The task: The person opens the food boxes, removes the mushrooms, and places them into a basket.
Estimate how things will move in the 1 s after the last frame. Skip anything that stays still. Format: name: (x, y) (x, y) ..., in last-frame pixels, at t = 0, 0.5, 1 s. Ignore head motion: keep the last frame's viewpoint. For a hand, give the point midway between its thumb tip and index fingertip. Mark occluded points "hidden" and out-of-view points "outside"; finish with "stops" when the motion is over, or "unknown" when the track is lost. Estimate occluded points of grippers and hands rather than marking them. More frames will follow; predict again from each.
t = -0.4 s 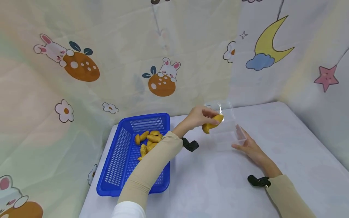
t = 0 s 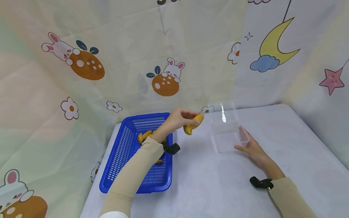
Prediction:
yellow mushrooms: (193, 124) (165, 136) (155, 161)
left hand: (201, 119) (171, 134) (161, 159)

